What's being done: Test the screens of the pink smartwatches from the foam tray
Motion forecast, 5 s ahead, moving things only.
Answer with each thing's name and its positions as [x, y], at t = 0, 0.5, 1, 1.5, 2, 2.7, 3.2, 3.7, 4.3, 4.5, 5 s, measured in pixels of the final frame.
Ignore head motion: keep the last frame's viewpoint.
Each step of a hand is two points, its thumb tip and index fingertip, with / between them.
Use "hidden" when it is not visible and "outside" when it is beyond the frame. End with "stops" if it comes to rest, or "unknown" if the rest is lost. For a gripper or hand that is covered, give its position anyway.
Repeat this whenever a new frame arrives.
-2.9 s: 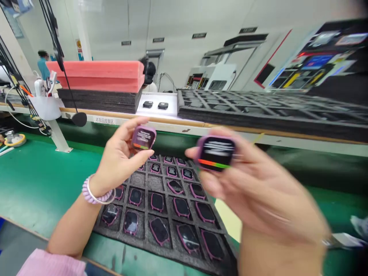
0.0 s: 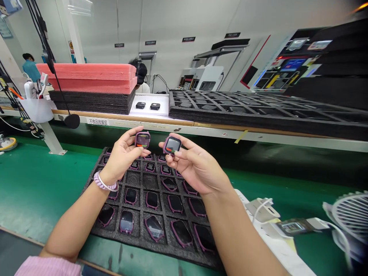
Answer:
pink smartwatch: [143, 140] [144, 142] [147, 143] [146, 144] [149, 147] [148, 143] [144, 147] [145, 145] [145, 145] [145, 146] [146, 142]
left hand: [147, 148]/[143, 128] [152, 151]/[147, 131] [156, 152]/[148, 131] [155, 150]/[148, 134] [155, 148]/[151, 137] [152, 155]/[149, 134] [151, 144]/[145, 141] [151, 149]/[147, 135] [154, 150]/[148, 138] [151, 145]/[147, 136] [149, 147]/[148, 130]
right hand: [172, 152]/[171, 136] [170, 155]/[172, 134] [170, 156]/[171, 135] [171, 153]/[170, 136] [170, 150]/[168, 139] [171, 159]/[170, 138] stops

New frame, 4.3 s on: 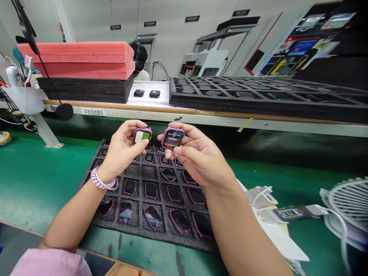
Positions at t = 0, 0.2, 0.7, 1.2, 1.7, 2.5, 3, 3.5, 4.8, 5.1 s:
pink smartwatch: [143, 136] [142, 136] [144, 132] [144, 135] [144, 131] [143, 132] [133, 134] stops
left hand: [152, 140]/[146, 128] [150, 135]/[145, 126] [148, 138]/[145, 119] [144, 130]/[145, 123] [146, 140]/[145, 116] [141, 136]/[144, 118] [144, 139]/[140, 122] stops

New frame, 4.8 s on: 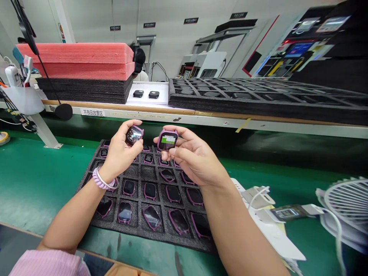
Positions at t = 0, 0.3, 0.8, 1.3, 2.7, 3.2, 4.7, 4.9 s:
pink smartwatch: [134, 135] [134, 135] [134, 135] [134, 135] [137, 137] [142, 135] [143, 137] [144, 140]
left hand: [141, 141]/[141, 125] [142, 141]/[141, 124] [141, 140]/[140, 124] [141, 140]/[140, 123] [143, 142]/[143, 126] [141, 136]/[142, 124] [149, 144]/[144, 127] [145, 134]/[144, 130]
right hand: [167, 149]/[164, 130] [167, 149]/[164, 130] [166, 150]/[164, 130] [165, 149]/[163, 130] [165, 148]/[164, 130] [166, 146]/[163, 130] [174, 134]/[164, 131] [176, 134]/[165, 130]

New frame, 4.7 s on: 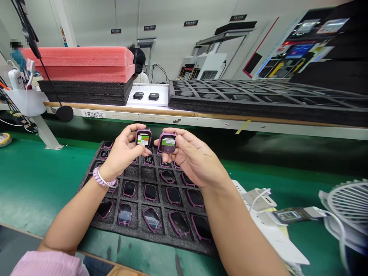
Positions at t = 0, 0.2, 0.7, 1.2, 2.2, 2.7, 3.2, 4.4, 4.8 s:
pink smartwatch: [143, 139] [144, 141] [143, 140] [144, 141] [140, 137] hidden hidden [135, 138] [137, 162]
pink smartwatch: [167, 143] [167, 143] [168, 143] [168, 143] [167, 144] [170, 142] [170, 145] [163, 144] [150, 165]
left hand: [148, 145]/[144, 128] [144, 136]/[144, 132] [148, 143]/[145, 131] [146, 140]/[145, 131] [141, 138]/[144, 122] unknown
right hand: [173, 135]/[164, 132] [175, 136]/[165, 132] [174, 136]/[165, 132] [174, 137]/[165, 133] [167, 139]/[162, 135] [175, 132]/[167, 133] [165, 138]/[164, 137] [165, 144]/[158, 136] [149, 173]/[144, 158]

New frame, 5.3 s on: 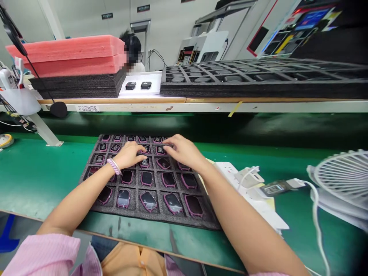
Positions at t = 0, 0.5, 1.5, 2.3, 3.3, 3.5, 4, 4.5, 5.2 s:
pink smartwatch: [164, 163] [168, 161] [130, 162] [129, 161] [129, 161] [129, 161] [129, 162] [129, 161] [132, 159]
pink smartwatch: [183, 166] [178, 163] [133, 162] [135, 162] [135, 162] [135, 162] [135, 162] [135, 163] [142, 157]
left hand: [146, 159]/[146, 154] [171, 166]/[168, 163] [136, 166]/[136, 155] [135, 166]/[134, 154] [135, 165]/[134, 155] [135, 165]/[134, 154] [135, 166]/[135, 155] [136, 166]/[134, 155] [134, 156]/[133, 149]
right hand: [164, 148]/[161, 146] [176, 166]/[175, 162] [140, 168]/[135, 156] [143, 168]/[136, 157] [144, 168]/[138, 157] [144, 168]/[138, 157] [144, 168]/[137, 158] [144, 169]/[137, 158] [147, 158]/[144, 151]

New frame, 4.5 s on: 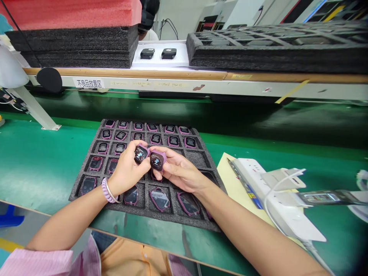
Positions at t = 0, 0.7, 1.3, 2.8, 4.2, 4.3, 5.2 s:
pink smartwatch: [157, 160] [162, 151] [161, 150] [161, 152] [159, 154] [160, 153] [163, 151]
left hand: [147, 159]/[145, 146] [146, 148]/[143, 138] [147, 153]/[146, 142] [149, 158]/[145, 143] [144, 156]/[143, 144] stops
right hand: [163, 166]/[151, 150] [162, 150]/[157, 141] [160, 154]/[157, 142] [160, 160]/[157, 143] [158, 160]/[154, 145] [159, 159]/[155, 144] [164, 154]/[159, 142]

